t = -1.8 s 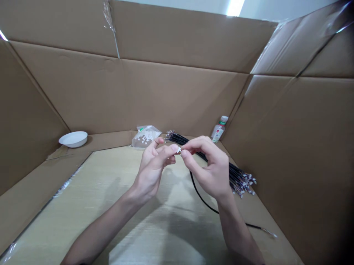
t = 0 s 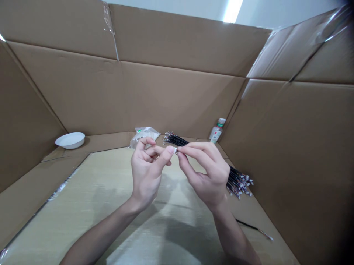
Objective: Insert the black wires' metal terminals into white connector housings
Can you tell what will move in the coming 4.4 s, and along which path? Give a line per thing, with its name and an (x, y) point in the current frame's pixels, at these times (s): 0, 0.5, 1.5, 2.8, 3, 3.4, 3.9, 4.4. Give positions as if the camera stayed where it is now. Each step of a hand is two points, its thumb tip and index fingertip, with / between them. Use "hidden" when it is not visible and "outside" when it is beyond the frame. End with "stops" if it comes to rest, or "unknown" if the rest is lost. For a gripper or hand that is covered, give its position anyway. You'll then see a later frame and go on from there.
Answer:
black cable with metal terminals: (210, 204) (211, 206) (208, 212) (208, 213) (208, 219) (208, 215) stops
white connector housing: (175, 150) (178, 152) (178, 156) (180, 158) (179, 159) (179, 158) (177, 160) (179, 161)
left hand: (173, 147)/(154, 143) (177, 148)/(157, 144) (180, 151)/(165, 141) (181, 161)/(183, 153) (181, 161)/(183, 159) (182, 158)/(180, 157) (179, 161)/(179, 159) (181, 161)/(180, 161)
right hand: (182, 153)/(179, 153) (183, 153)/(182, 160) (184, 160)/(185, 163) (184, 164)/(186, 166) (183, 163)/(185, 166) (182, 163)/(185, 166) (181, 163)/(183, 168) (184, 166)/(185, 168)

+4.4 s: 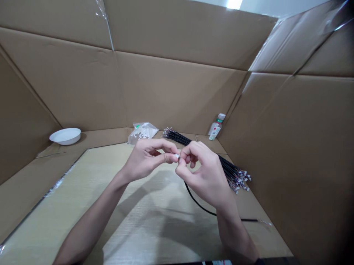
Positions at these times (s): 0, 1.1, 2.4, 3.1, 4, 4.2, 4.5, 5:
black cable with metal terminals: (207, 211) (204, 201) (205, 207) (204, 198) (196, 196) (204, 200) (207, 211) (205, 194)
left hand: (180, 157)/(179, 157) (176, 158)/(177, 151) (180, 152)/(181, 152) (181, 152)/(181, 151) (176, 154)/(179, 154) (178, 158)/(180, 156) (176, 156)/(179, 156) (173, 151)/(177, 152)
right hand: (183, 162)/(184, 165) (184, 159)/(182, 164) (186, 154)/(186, 161) (185, 154)/(185, 160) (182, 155)/(183, 162) (184, 158)/(184, 163) (184, 159)/(184, 165) (191, 154)/(193, 156)

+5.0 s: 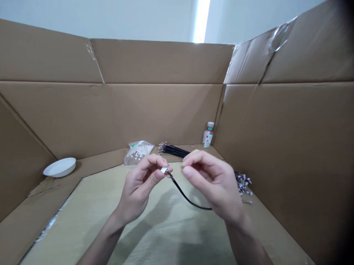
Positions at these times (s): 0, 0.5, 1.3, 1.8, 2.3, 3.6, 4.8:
black cable with metal terminals: (199, 208) (191, 206) (203, 211) (205, 215) (204, 218) (201, 208) (200, 203)
white connector housing: (164, 171) (167, 174) (173, 174) (173, 175) (173, 176) (174, 175) (175, 174)
left hand: (164, 169)/(168, 169) (165, 175)/(168, 173) (170, 180)/(179, 172) (170, 177)/(174, 175) (172, 178)/(174, 179) (173, 176)/(174, 175) (175, 175)/(172, 177)
right hand: (181, 169)/(183, 171) (177, 176)/(179, 164) (181, 174)/(185, 167) (179, 175)/(188, 168) (180, 175)/(191, 173) (179, 177)/(197, 163) (180, 175)/(198, 160)

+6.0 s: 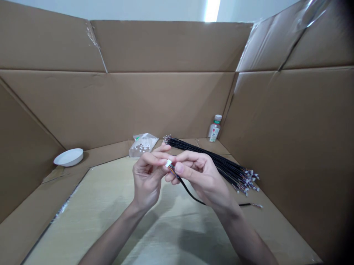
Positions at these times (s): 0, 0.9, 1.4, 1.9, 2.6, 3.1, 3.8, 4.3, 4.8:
black cable with metal terminals: (203, 203) (194, 199) (198, 212) (208, 201) (213, 211) (210, 218) (210, 219) (210, 215) (198, 226)
white connector housing: (169, 163) (169, 159) (163, 157) (164, 162) (165, 165) (166, 166) (170, 161) (168, 161) (165, 161)
left hand: (170, 164)/(164, 167) (168, 166)/(170, 153) (162, 159)/(168, 157) (163, 167)/(170, 160) (167, 157)/(162, 149) (167, 159)/(158, 154) (147, 170)/(172, 174) (154, 168)/(174, 172) (156, 164)/(170, 159)
right hand: (173, 168)/(169, 163) (171, 163)/(171, 166) (166, 165)/(161, 168) (169, 167)/(168, 174) (169, 169)/(170, 178) (166, 177)/(171, 189) (173, 169)/(176, 182) (170, 169)/(172, 179) (171, 160)/(163, 176)

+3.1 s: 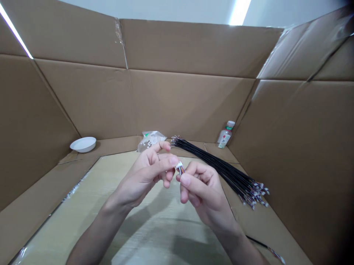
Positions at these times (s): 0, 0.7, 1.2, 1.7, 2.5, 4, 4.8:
black cable with metal terminals: (221, 223) (220, 224) (220, 220) (207, 229) (213, 249) (212, 253) (210, 250)
white connector housing: (179, 165) (183, 161) (181, 160) (177, 160) (186, 157) (181, 162) (184, 163)
left hand: (181, 158)/(171, 152) (160, 165)/(185, 174) (167, 165)/(187, 172) (168, 162)/(185, 159) (167, 162)/(182, 166) (168, 160)/(180, 174) (172, 167)/(177, 173)
right hand: (178, 176)/(182, 188) (186, 169)/(186, 182) (182, 168)/(183, 179) (184, 160)/(174, 175) (192, 159)/(188, 174) (187, 163)/(183, 182) (188, 164)/(179, 183)

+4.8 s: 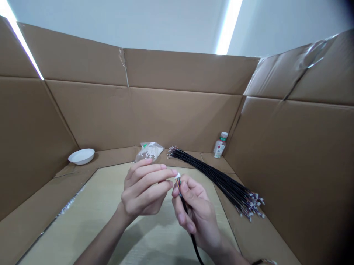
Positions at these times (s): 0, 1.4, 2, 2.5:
black cable with metal terminals: (200, 258) (196, 249) (201, 249) (203, 255)
white connector housing: (178, 176) (175, 180) (170, 177) (169, 182)
right hand: (181, 177)/(174, 195) (175, 182)/(170, 200) (170, 187)/(168, 197) (174, 189)/(171, 197)

